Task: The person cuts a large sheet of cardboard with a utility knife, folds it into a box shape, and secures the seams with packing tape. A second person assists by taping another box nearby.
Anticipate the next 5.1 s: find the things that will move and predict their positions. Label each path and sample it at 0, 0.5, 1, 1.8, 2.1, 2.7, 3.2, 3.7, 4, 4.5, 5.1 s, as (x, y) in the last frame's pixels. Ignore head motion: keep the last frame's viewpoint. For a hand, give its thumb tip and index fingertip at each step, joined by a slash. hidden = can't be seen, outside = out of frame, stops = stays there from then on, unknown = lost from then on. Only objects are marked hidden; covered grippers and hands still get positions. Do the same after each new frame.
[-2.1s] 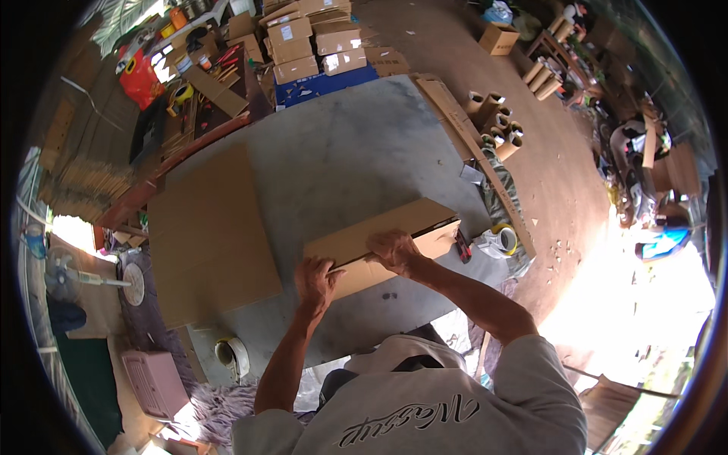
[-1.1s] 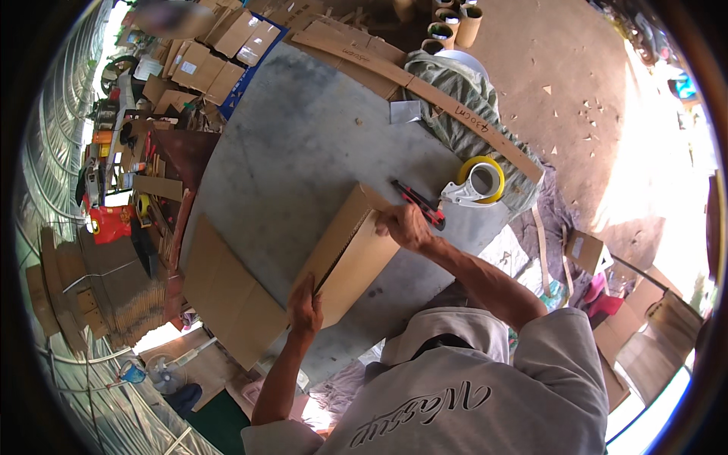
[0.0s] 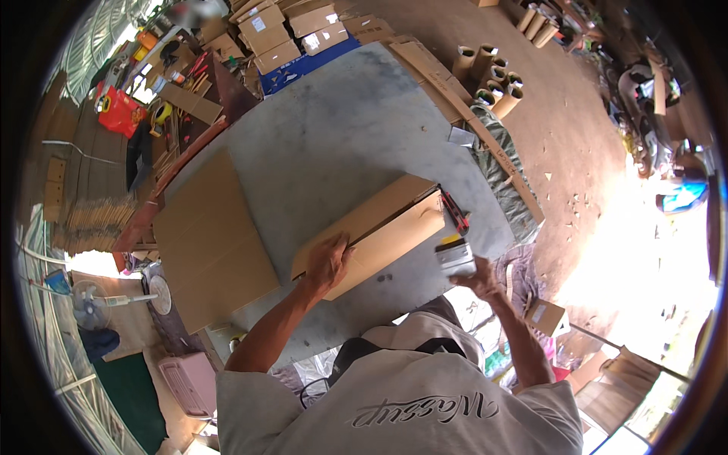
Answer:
white tape dispenser with yellow tape roll: (456, 256) (390, 271) (389, 266) (383, 256) (385, 258) (388, 262) (388, 261) (382, 253) (388, 266) (400, 292) (399, 284)
left hand: (352, 250)/(347, 241) (361, 252)/(364, 236) (368, 249)/(365, 247) (356, 208)/(355, 211) (355, 209)/(351, 212) (370, 218)/(356, 218) (366, 264)/(367, 227) (365, 256)/(366, 224) (363, 248)/(368, 225) (367, 250)/(367, 227) (385, 247)/(369, 233)
right hand: (450, 277)/(452, 264) (392, 293)/(388, 277) (388, 289)/(388, 276) (383, 263)/(385, 273) (382, 265)/(390, 275) (386, 269)/(391, 278) (383, 263)/(388, 271) (388, 262)/(387, 256) (398, 280)/(388, 265) (402, 293)/(405, 306) (395, 278)/(400, 289)

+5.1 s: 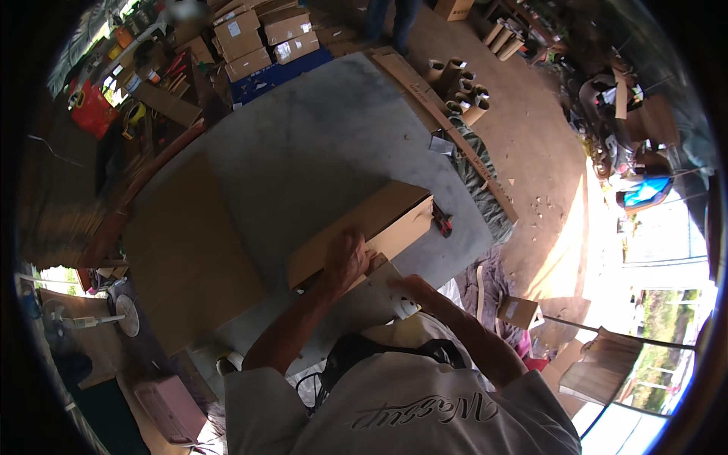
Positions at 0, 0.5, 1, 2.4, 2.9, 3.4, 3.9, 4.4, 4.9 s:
white tape dispenser with yellow tape roll: (391, 287) (388, 284) (407, 287) (426, 244) (421, 246) (434, 259) (430, 271) (418, 260) (414, 259)
left hand: (375, 252)/(359, 239) (371, 251)/(357, 240) (370, 252)/(360, 233) (389, 196)/(382, 196) (376, 206)/(372, 190) (395, 231)/(402, 204) (397, 233)/(399, 202) (408, 229)/(398, 201) (405, 230)/(406, 191)
right hand: (388, 281)/(392, 292) (381, 277)/(388, 289) (406, 286)/(416, 286) (431, 243)/(433, 255) (430, 252)/(422, 245) (439, 259)/(440, 271) (433, 266)/(433, 280) (418, 253)/(418, 265) (415, 254)/(419, 266)

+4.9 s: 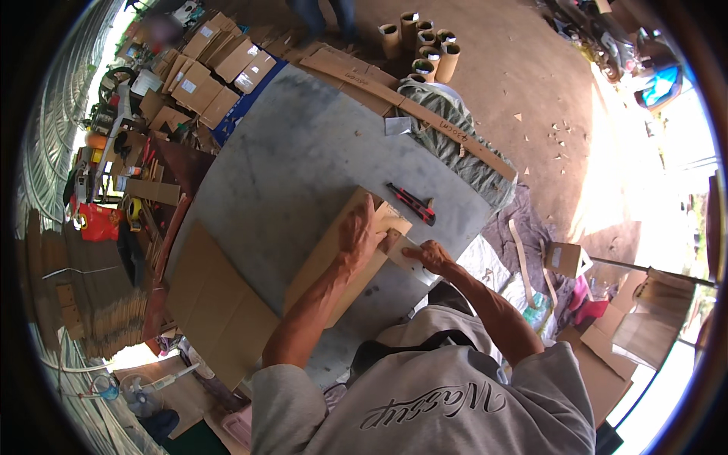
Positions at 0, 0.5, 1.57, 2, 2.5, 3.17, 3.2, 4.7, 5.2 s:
folded triangular cardboard box: (347, 255) (349, 254) (340, 264) (340, 264) (340, 264) (340, 264) (340, 264) (336, 265) (343, 263)
white tape dispenser with yellow tape roll: (407, 257) (424, 253) (400, 336) (372, 350) (350, 357) (331, 348) (329, 346) (325, 339) (323, 354)
left hand: (383, 234)/(368, 196) (388, 223)/(377, 192) (369, 319)/(377, 314) (335, 337)/(349, 335) (323, 362)/(318, 361) (317, 325)/(319, 324) (315, 323)/(316, 322) (320, 321)/(304, 301) (325, 315)/(310, 294)
right hand: (405, 253)/(417, 261) (399, 246)/(407, 249) (404, 344)/(411, 333) (380, 365)/(386, 347) (358, 378)/(360, 362) (335, 359)/(347, 349) (332, 357)/(346, 348) (325, 339)/(341, 346) (321, 350)/(334, 359)

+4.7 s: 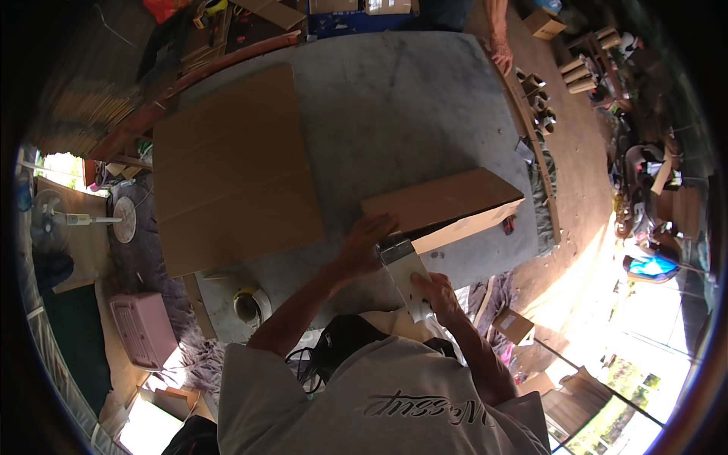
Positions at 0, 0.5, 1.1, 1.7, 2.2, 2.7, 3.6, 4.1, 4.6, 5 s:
folded triangular cardboard box: (441, 212) (443, 215) (442, 219) (443, 218) (442, 219) (442, 219) (469, 219) stops
white tape dispenser with yellow tape roll: (406, 276) (404, 292) (395, 287) (389, 286) (394, 289) (411, 304) (475, 325) (420, 332) (391, 306) (392, 282)
left hand: (393, 255)/(396, 225) (396, 251)/(399, 221) (381, 251)/(397, 218) (391, 253)/(395, 215) (391, 252)/(397, 214) (394, 251)/(390, 217) (462, 316)/(465, 312) (418, 307)/(418, 309) (390, 226)/(391, 225) (407, 211)/(409, 210)
right hand: (418, 276)/(414, 292) (416, 286)/(407, 303) (403, 289)/(397, 296) (395, 283)/(390, 289) (398, 284)/(394, 294) (411, 299)/(409, 308) (464, 347)/(481, 338) (423, 349)/(431, 341) (388, 317)/(397, 318) (379, 291)/(394, 297)

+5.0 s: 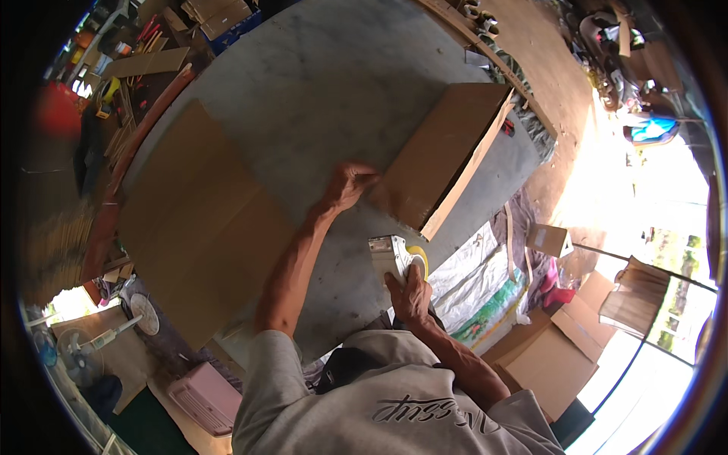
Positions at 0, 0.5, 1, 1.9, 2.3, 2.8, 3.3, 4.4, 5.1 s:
folded triangular cardboard box: (447, 157) (449, 155) (455, 163) (455, 157) (448, 152) (454, 157) (444, 153) (421, 152) (421, 152)
white tape dispenser with yellow tape roll: (397, 262) (401, 256) (422, 285) (473, 232) (467, 237) (472, 230) (453, 259) (475, 301) (409, 295)
left hand: (377, 180)/(379, 178) (397, 172)/(389, 157) (425, 223)/(427, 168) (421, 220)/(419, 165) (417, 209)/(425, 171) (430, 207)/(428, 170) (374, 178)/(374, 180) (468, 281)/(467, 263) (391, 266)/(395, 269)
right hand: (387, 277)/(406, 275) (389, 271)/(408, 271) (400, 298)/(419, 295) (453, 244)/(468, 240) (447, 245)/(457, 240) (454, 222)/(461, 224) (453, 258)/(454, 271) (479, 323)/(486, 302) (415, 310)/(425, 298)

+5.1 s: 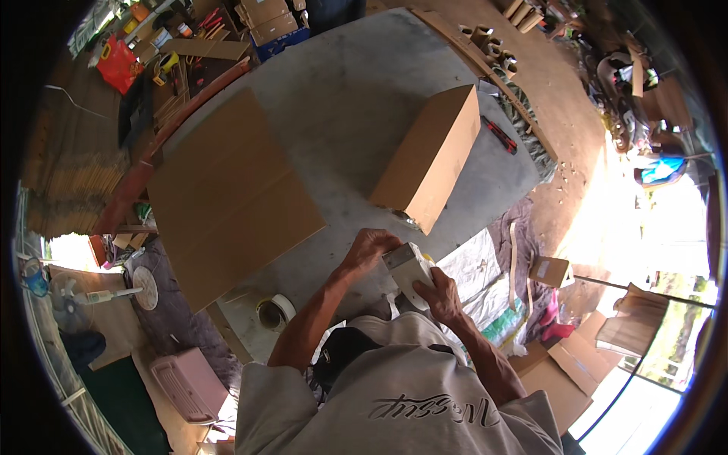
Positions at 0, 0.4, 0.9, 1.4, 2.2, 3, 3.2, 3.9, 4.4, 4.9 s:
folded triangular cardboard box: (431, 158) (431, 158) (434, 159) (440, 155) (446, 158) (440, 158) (437, 156) (427, 153) (462, 163) (452, 168)
white tape dispenser with yellow tape roll: (411, 273) (391, 262) (399, 255) (406, 253) (476, 237) (461, 230) (458, 230) (452, 261) (460, 247) (471, 267)
left hand: (398, 243)/(401, 247) (360, 190)/(363, 195) (381, 190)/(381, 183) (410, 200)/(398, 172) (409, 216)/(409, 170) (410, 216)/(409, 171) (408, 211)/(407, 167) (366, 182)/(367, 186) (406, 197)/(401, 195) (418, 221)/(407, 222)
right hand: (415, 285)/(425, 280) (389, 273)/(404, 268) (389, 268)/(406, 266) (391, 265)/(407, 261) (459, 252)/(473, 241) (445, 237)/(453, 234) (441, 235)/(450, 231) (442, 260)/(454, 265) (443, 243)/(450, 253) (473, 275)/(477, 281)

